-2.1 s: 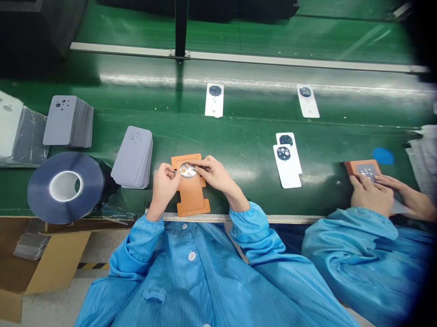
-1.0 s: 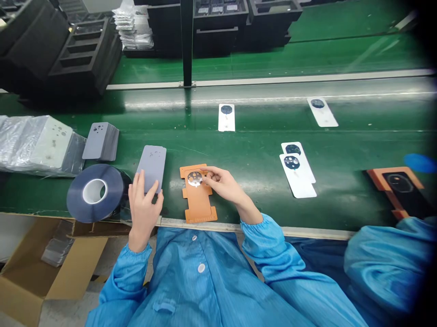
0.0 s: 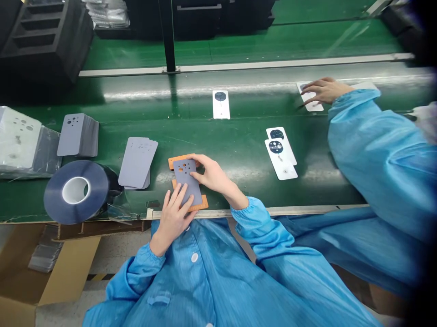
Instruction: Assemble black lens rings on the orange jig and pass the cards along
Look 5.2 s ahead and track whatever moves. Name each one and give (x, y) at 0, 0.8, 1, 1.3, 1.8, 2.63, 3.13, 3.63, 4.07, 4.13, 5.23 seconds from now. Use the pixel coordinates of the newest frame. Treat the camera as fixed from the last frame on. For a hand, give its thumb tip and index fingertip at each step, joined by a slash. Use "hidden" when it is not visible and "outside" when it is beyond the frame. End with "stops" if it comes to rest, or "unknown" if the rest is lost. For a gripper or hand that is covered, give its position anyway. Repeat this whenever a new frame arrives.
grey and white phone back card: (187, 183) (188, 181) (188, 182) (188, 183) (172, 186) (172, 109) (183, 108) stops
black lens ring: hidden hidden hidden hidden (168, 171) (170, 101) (182, 100) stops
dark blue film roll with white core: (76, 190) (76, 190) (76, 190) (76, 190) (76, 190) (76, 190) (76, 190) (76, 190) (74, 193) (69, 194) (65, 191)
left hand: (193, 209)/(194, 197) (193, 209)/(194, 198) (194, 209)/(194, 197) (180, 196)/(180, 189) (165, 186)/(167, 185) unknown
right hand: (193, 173)/(186, 158) (180, 186)/(175, 172) (185, 182)/(181, 170) (191, 185)/(190, 171) (182, 197)/(177, 183) (176, 118)/(175, 114) (142, 146)/(139, 145) (114, 215)/(124, 208) (130, 202)/(119, 193) (130, 204)/(118, 193) (136, 207)/(122, 195)

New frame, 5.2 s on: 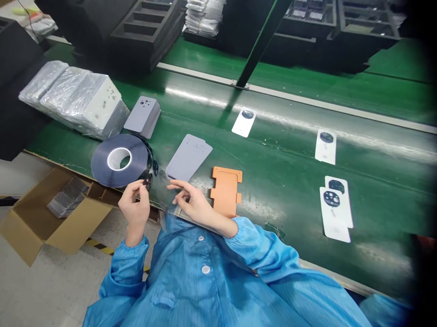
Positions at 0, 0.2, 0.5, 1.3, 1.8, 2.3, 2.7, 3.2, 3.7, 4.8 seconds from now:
black lens ring: (147, 184) (158, 187) (210, 196) (228, 181) stops
left hand: (142, 186)/(145, 186) (145, 187)/(148, 190) (203, 192)/(201, 198) (220, 181)/(214, 182) (221, 181)/(214, 182) (222, 181)/(214, 181) (222, 181)/(213, 181) (220, 183)/(213, 182) (214, 186)/(213, 185) (188, 186)/(188, 173)
right hand: (178, 200)/(169, 183) (178, 200)/(174, 186) (216, 191)/(212, 188) (235, 180)/(232, 177) (237, 180)/(232, 177) (237, 180)/(230, 176) (236, 181)/(229, 177) (238, 182)/(230, 176) (242, 182)/(235, 177) (238, 188)/(231, 183)

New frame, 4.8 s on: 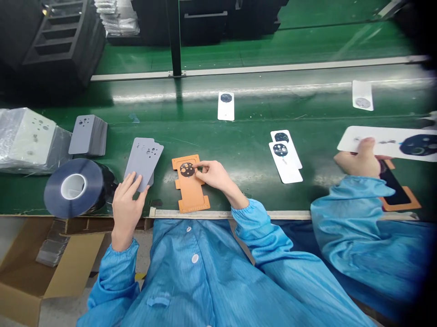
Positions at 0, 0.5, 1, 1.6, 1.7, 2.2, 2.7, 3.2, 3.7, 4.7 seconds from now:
grey and white phone back card: (146, 166) (143, 163) (185, 175) (190, 183) (190, 184) (191, 184) (190, 183) (191, 184) (192, 184) (180, 188)
black lens ring: (187, 169) (187, 169) hidden hidden hidden hidden hidden hidden hidden (176, 174)
left hand: (146, 188)/(144, 176) (131, 183)/(131, 170) (170, 198)/(181, 183) (195, 210)/(198, 200) (194, 211)/(198, 201) (194, 210)/(198, 201) (194, 210)/(197, 202) (195, 211)/(198, 202) (194, 210)/(197, 201) (169, 192)/(161, 180)
right hand: (197, 173)/(193, 170) (195, 172)/(193, 165) (203, 156)/(195, 154) (190, 168)/(184, 160) (192, 168)/(184, 160) (191, 169)/(185, 159) (192, 168)/(185, 160) (192, 175)/(184, 163) (184, 180)/(177, 167) (184, 198)/(180, 189)

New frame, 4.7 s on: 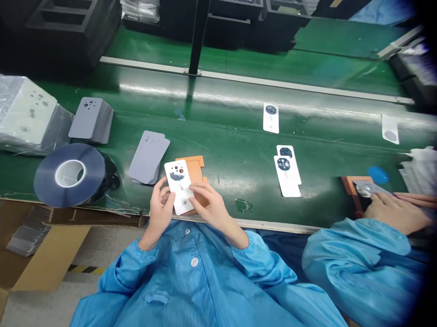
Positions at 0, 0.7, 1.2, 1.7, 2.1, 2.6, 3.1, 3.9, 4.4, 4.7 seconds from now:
grey and white phone back card: (180, 187) (202, 120) (203, 111) (214, 111) stops
black lens ring: (177, 173) (200, 112) (202, 103) (213, 103) stops
black lens ring: hidden hidden hidden hidden hidden (120, 191) (114, 192) (198, 181) (192, 168) (191, 169)
left hand: (176, 191)/(167, 178) (103, 198)/(95, 188) (94, 198)/(88, 187) (94, 195)/(86, 186) (86, 205)/(79, 195) (121, 197)/(123, 191) (111, 196)/(116, 195) (190, 181)/(188, 184) (181, 173)/(179, 175) (184, 172)/(178, 175)
right hand: (191, 199)/(187, 189) (203, 126)/(202, 121) (196, 116)/(197, 113) (106, 210)/(105, 196) (126, 193)/(118, 194) (129, 197)/(125, 195) (130, 195)/(124, 190) (205, 175)/(199, 174) (199, 164)/(194, 164) (200, 165)/(193, 164)

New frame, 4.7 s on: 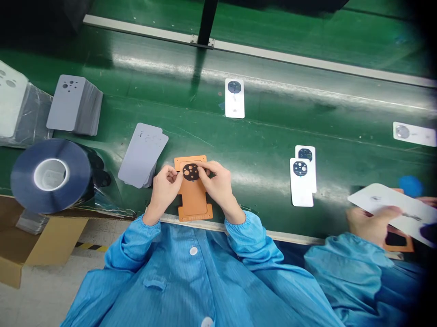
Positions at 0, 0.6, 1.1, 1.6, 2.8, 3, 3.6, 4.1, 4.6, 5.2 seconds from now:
grey and white phone back card: (145, 157) (145, 157) (145, 157) (145, 157) (194, 186) (194, 189) (194, 190) (192, 189) (192, 188) (193, 194)
left hand: (182, 174)/(176, 178) (183, 174)/(175, 177) (183, 174)/(175, 178) (166, 188)/(165, 188) (196, 217)/(200, 200) (193, 217)/(199, 201) (193, 217)/(200, 203) (194, 218)/(200, 204) (193, 218)/(200, 203) (187, 209)/(190, 196)
right hand: (201, 168)/(193, 166) (201, 169)/(193, 165) (202, 168)/(194, 163) (207, 168)/(201, 163) (202, 178)/(197, 154) (204, 179)/(194, 161) (205, 178)/(196, 162) (202, 180)/(191, 162) (196, 186)/(182, 173) (203, 190)/(200, 176)

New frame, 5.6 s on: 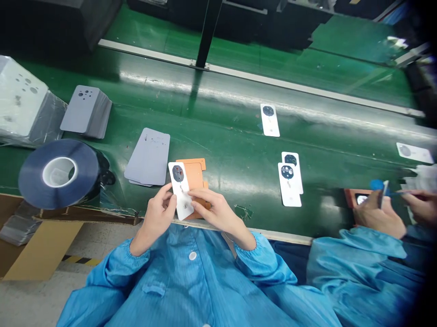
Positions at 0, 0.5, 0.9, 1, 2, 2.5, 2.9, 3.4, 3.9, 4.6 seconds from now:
grey and white phone back card: (181, 190) (195, 143) (193, 105) (192, 104) (158, 111) stops
black lens ring: (178, 173) (190, 127) (189, 94) (189, 94) (174, 100) stops
black lens ring: hidden hidden hidden hidden hidden (119, 195) (122, 193) (91, 200) (95, 198) (188, 191)
left hand: (176, 195)/(176, 184) (160, 189)/(160, 176) (95, 201)/(95, 197) (95, 203)/(94, 197) (124, 210)/(130, 206) (118, 203)/(117, 196) (120, 202)/(123, 195) (84, 204)/(87, 200) (79, 199)/(82, 197) (184, 188)/(183, 190)
right hand: (193, 202)/(186, 195) (206, 157)/(207, 149) (203, 115)/(203, 112) (202, 115)/(202, 112) (133, 209)/(123, 207) (129, 207)/(121, 211) (133, 214)/(117, 210) (134, 221)/(120, 214) (140, 217)/(132, 210) (194, 188)/(191, 182)

